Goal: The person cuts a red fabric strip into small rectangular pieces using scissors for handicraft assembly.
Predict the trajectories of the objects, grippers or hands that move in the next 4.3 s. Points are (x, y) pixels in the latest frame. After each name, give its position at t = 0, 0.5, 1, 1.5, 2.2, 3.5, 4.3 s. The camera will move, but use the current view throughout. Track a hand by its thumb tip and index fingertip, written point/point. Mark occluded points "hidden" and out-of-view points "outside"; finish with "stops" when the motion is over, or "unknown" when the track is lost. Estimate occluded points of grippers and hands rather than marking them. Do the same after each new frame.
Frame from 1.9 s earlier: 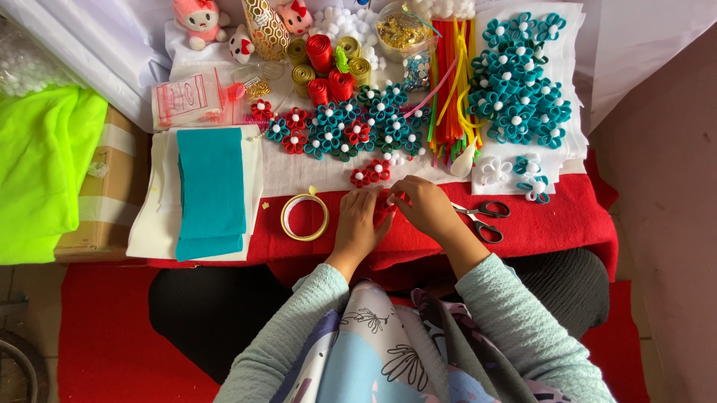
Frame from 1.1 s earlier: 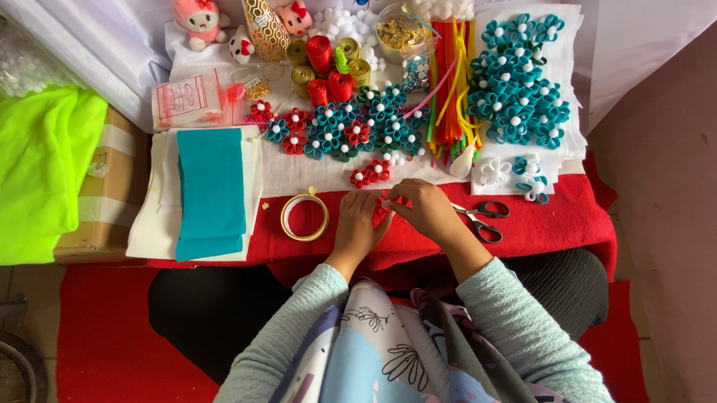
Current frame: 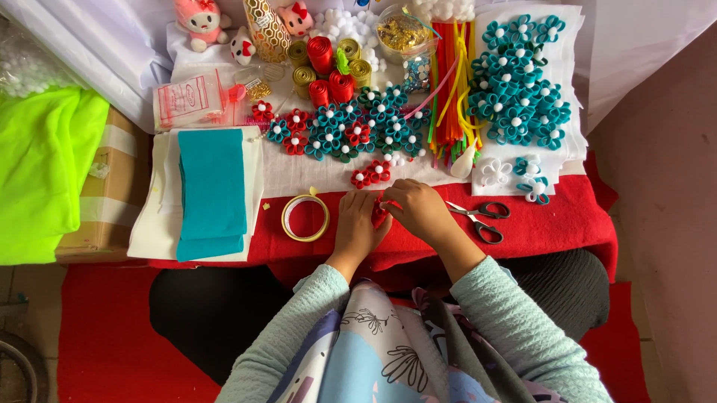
right hand: (386, 206)/(386, 200) (388, 206)/(387, 201) (414, 198)/(417, 194) (435, 191)/(439, 182) (397, 205)/(399, 197) (394, 209)/(399, 197) (400, 206)/(405, 198)

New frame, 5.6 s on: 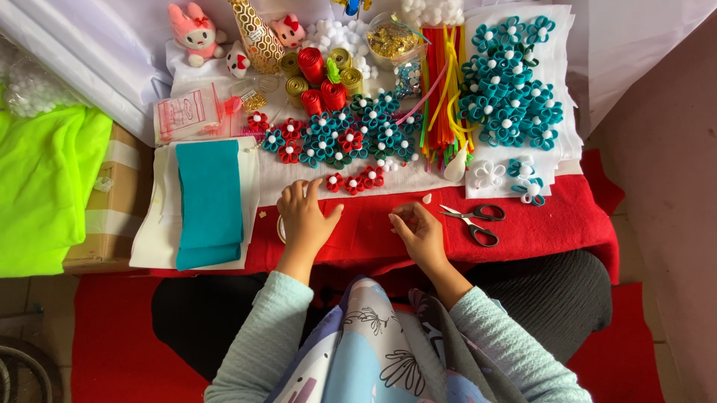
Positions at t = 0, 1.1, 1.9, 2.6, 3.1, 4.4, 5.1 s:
black-handled scissors: (472, 221) (467, 221) (473, 227) (472, 226) (480, 230) (394, 282) (385, 278)
roll of tape: (300, 226) (273, 232) (267, 235) stops
left hand: (339, 208)/(321, 182) (323, 226)/(318, 219) (316, 217)/(313, 217) (314, 216)/(313, 212) (338, 235)/(328, 233) (352, 254)/(357, 212) (364, 251)/(357, 208)
right hand: (392, 216)/(395, 212) (480, 241)/(482, 215) (480, 245)/(487, 222) (480, 245)/(488, 223) (488, 249)/(496, 226) (381, 318)/(378, 288) (363, 301)/(372, 288)

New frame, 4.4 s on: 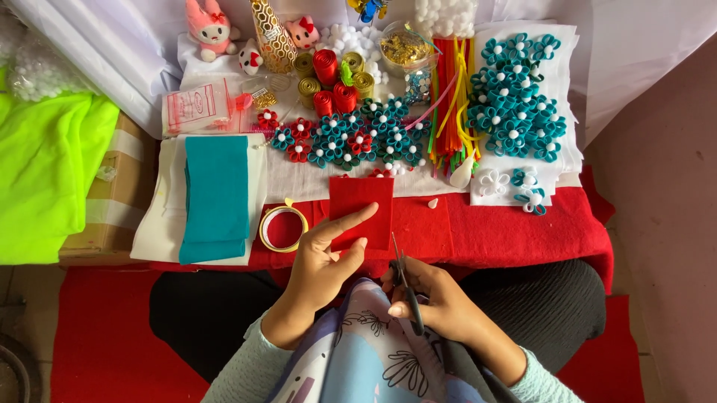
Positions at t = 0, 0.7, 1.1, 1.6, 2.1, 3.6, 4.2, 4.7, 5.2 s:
black-handled scissors: (403, 280) (395, 275) (393, 273) (393, 272) (393, 268) (394, 266) (393, 263) (394, 262) (396, 255)
left hand: (364, 250)/(371, 208) (376, 247)/(372, 204) (377, 247)/(371, 205) (378, 248)/(374, 204) (380, 246)/(376, 202) (382, 250)/(377, 206) stops
right hand: (390, 314)/(386, 285) (373, 297)/(380, 285) (373, 295)/(382, 286) (373, 293)/(382, 285) (374, 291)/(385, 288) (376, 286)/(388, 289) (374, 285)/(388, 287) (378, 284)/(387, 285) (379, 276)/(385, 279)

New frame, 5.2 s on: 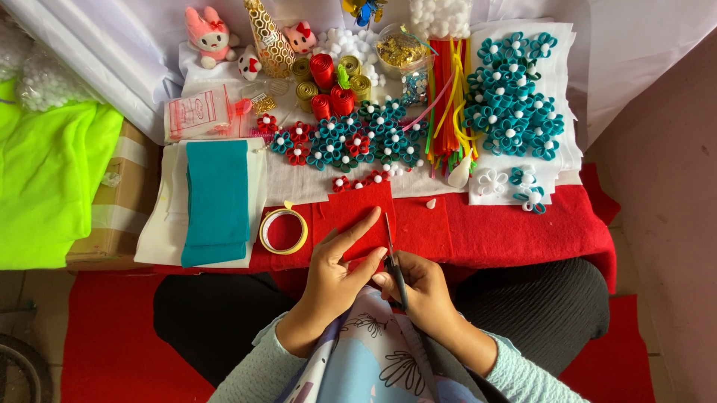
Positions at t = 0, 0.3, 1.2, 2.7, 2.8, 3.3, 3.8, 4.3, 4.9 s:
red fabric rectangle: (361, 221) (360, 220) (363, 223) (363, 228) (362, 229) (358, 238) stops

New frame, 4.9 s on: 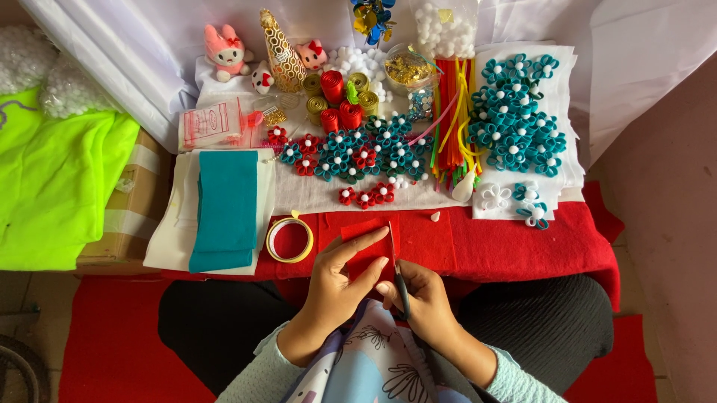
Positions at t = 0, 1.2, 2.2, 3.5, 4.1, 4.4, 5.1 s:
black-handled scissors: (397, 268) (398, 265) (398, 261) (399, 262) (382, 294) stops
red fabric rectangle: (367, 250) (367, 245) (360, 246) (333, 216) (346, 228) (351, 231) (353, 230)
left hand: (383, 267)/(386, 231) (382, 265)/(350, 203) (365, 248)/(371, 234) (350, 236)/(347, 210) (364, 259)/(358, 221) (367, 263)/(362, 220) (369, 264)/(364, 221)
right hand: (378, 288)/(382, 289) (380, 285)/(388, 289) (391, 272)/(388, 287) (383, 277)/(384, 274) (363, 317)/(371, 308) stops

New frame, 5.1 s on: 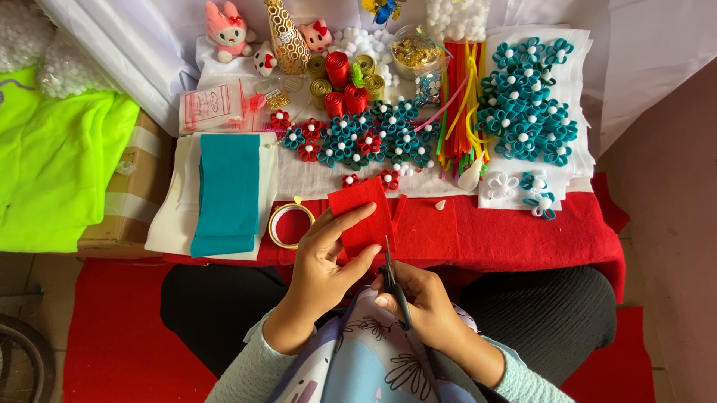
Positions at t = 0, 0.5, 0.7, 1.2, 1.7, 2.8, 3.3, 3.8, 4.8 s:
black-handled scissors: (392, 278) (392, 277) (391, 276) (391, 275) (390, 274) (392, 272) (394, 273) (395, 268) (399, 265)
red fabric rectangle: (361, 216) (361, 216) (361, 216) (361, 216) (361, 216) (367, 221) (368, 224) (369, 228) (375, 232)
left hand: (377, 251)/(373, 206) (376, 252)/(372, 205) (376, 250)/(372, 206) (378, 252)/(372, 206) (377, 252)/(373, 206) (380, 256)/(379, 211) (381, 258)/(380, 211) (383, 261)/(382, 213) (387, 267)/(388, 217)
right hand: (373, 301)/(378, 294) (373, 301)/(381, 298) (372, 301)/(382, 300) (373, 299)/(384, 301) (373, 299)/(384, 299) (374, 296)/(387, 298) (377, 295)/(386, 298) (377, 292)/(387, 294) (381, 287)/(382, 283)

